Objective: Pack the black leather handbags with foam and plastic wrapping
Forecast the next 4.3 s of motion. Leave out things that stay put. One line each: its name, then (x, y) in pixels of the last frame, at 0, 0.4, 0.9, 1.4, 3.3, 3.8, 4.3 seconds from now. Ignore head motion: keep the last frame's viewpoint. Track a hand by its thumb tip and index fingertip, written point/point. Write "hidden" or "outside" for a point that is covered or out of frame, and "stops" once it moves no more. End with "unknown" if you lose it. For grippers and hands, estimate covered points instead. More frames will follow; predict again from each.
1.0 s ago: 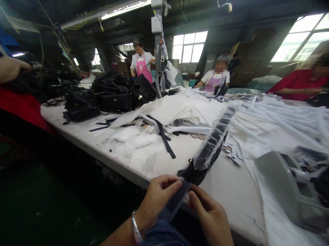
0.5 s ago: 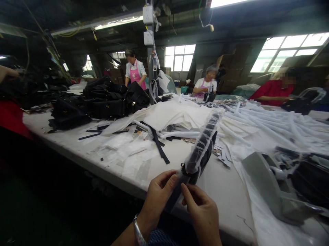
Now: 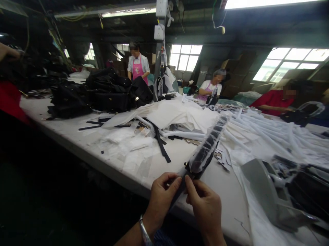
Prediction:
black handbag with wrapped handle: (206, 152) (202, 153) (204, 152) (202, 152) hidden hidden (203, 158)
translucent plastic strap sleeve: (178, 187) (177, 183) (181, 178) (176, 190) hidden hidden (182, 181)
piece of clear tape: hidden hidden hidden hidden (306, 210) (305, 213) (287, 216)
left hand: (182, 178)/(182, 178) (180, 181)/(183, 180) (182, 185)/(186, 191) (170, 211)/(180, 204) unknown
right hand: (186, 179)/(186, 193) (185, 178)/(184, 192) (184, 180)/(183, 194) (185, 178)/(187, 198) (327, 214)/(315, 211) (320, 222)/(316, 223) (286, 223)/(280, 223)

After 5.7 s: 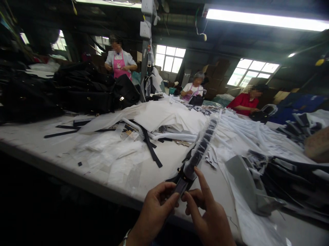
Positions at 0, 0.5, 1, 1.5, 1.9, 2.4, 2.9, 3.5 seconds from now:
black handbag with wrapped handle: (198, 154) (205, 156) (205, 158) (192, 153) (190, 153) (203, 145) (197, 143) (199, 157)
translucent plastic strap sleeve: (179, 191) (182, 194) (182, 199) (171, 213) (171, 218) (174, 230) (168, 229) (179, 204)
left hand: (181, 194)/(180, 189) (185, 197)/(183, 193) (185, 196)/(180, 192) (185, 197)/(175, 199) (188, 200)/(178, 200) (188, 204)/(176, 205) (182, 199)/(170, 200) (180, 193)/(179, 195)
right hand: (188, 194)/(197, 168) (194, 196)/(202, 187) (190, 194)/(195, 200) (185, 191)/(189, 196) (187, 194)/(186, 193) (177, 187)/(174, 183) (181, 191)/(177, 203) (211, 201)/(202, 202)

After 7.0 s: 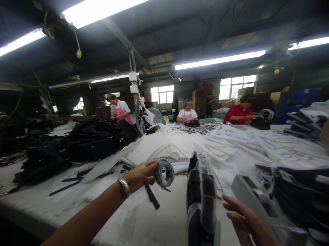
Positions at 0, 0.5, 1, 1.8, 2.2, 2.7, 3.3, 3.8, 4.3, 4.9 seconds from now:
black handbag with wrapped handle: (200, 202) (200, 202) (217, 229) (201, 216) (203, 218) (205, 218) (206, 216) (190, 197) (182, 194) (177, 203)
coiled black strap in plastic: (164, 174) (189, 207) (250, 219) (199, 176) (202, 173) (205, 169) (199, 167) (187, 166) (179, 165) (178, 170)
left hand: (160, 160)/(164, 162) (188, 197)/(185, 172) (216, 173)/(219, 183) (199, 168)/(198, 178) (209, 168)/(197, 172) (205, 169)/(202, 177) (201, 165)/(193, 169) (186, 172)/(181, 176) (177, 168)/(178, 172) (179, 169)/(177, 176)

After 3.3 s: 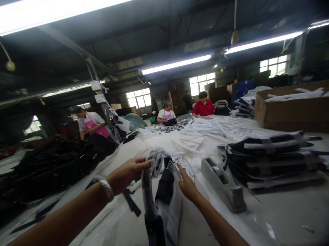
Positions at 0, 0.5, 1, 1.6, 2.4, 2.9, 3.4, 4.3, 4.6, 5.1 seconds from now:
black handbag with wrapped handle: (162, 205) (149, 193) (144, 193) (138, 203) (137, 217) (133, 222) (132, 224) stops
coiled black strap in plastic: (156, 164) (144, 167) (139, 168) (137, 172) (141, 173) (142, 171) (143, 172) (140, 174) (143, 170) (143, 172)
small brown and white cardboard strip: hidden hidden hidden (163, 177) (139, 180) (135, 174) (131, 168) (128, 172) (132, 174) (135, 176)
left hand: (154, 162)/(153, 168) (141, 172)/(141, 177) (135, 171)/(140, 174) (135, 172)/(139, 178) (139, 176)/(144, 176) (141, 177)/(143, 180) (136, 178)/(139, 163) (137, 179)/(139, 171) (140, 176)/(138, 175) (136, 175)/(138, 178)
right hand: (181, 183)/(176, 164) (185, 169)/(186, 166) (186, 169)/(189, 166) (170, 182)/(170, 180) (141, 180)/(138, 176) (137, 172)/(138, 176) (140, 172)/(139, 173) (139, 180)/(140, 173) (140, 178)/(141, 172) (142, 178)/(142, 174)

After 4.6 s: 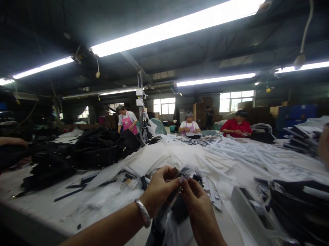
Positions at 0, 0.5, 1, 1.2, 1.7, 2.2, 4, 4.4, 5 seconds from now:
black handbag with wrapped handle: (172, 219) (173, 218) (171, 223) (173, 224) (175, 226) (183, 222) hidden (183, 202) (178, 204)
small brown and white cardboard strip: (176, 174) (179, 177) (181, 179) (181, 180) (181, 181) (183, 182) hidden (180, 180) (179, 180)
piece of clear tape: hidden hidden hidden hidden hidden hidden (272, 216) (276, 216) outside
left hand: (187, 178)/(180, 177) (184, 176)/(182, 180) (185, 180)/(183, 178) (182, 181)/(184, 177) (182, 181)/(184, 178) (180, 183)/(183, 179) unknown
right hand: (184, 180)/(181, 176) (186, 181)/(181, 178) (184, 181)/(181, 179) (183, 181)/(182, 182) (185, 182)/(182, 184) (186, 180)/(185, 187) (277, 215)/(280, 221) (283, 219)/(283, 222) outside

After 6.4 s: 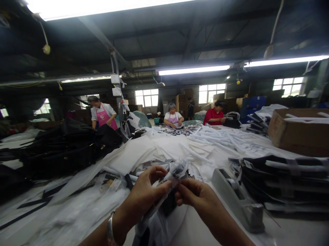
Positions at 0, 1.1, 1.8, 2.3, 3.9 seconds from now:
black handbag with wrapped handle: (164, 212) (167, 211) (168, 215) (158, 222) hidden
piece of clear tape: (175, 182) (171, 180) (169, 179) (167, 178) hidden
left hand: (172, 183)/(168, 176) (173, 182)/(168, 177) (176, 186)/(168, 182) (163, 176)/(163, 174) (112, 174)/(110, 173)
right hand: (178, 185)/(173, 187) (178, 184)/(175, 181) (179, 179)/(183, 171) (177, 179)/(177, 170) unknown

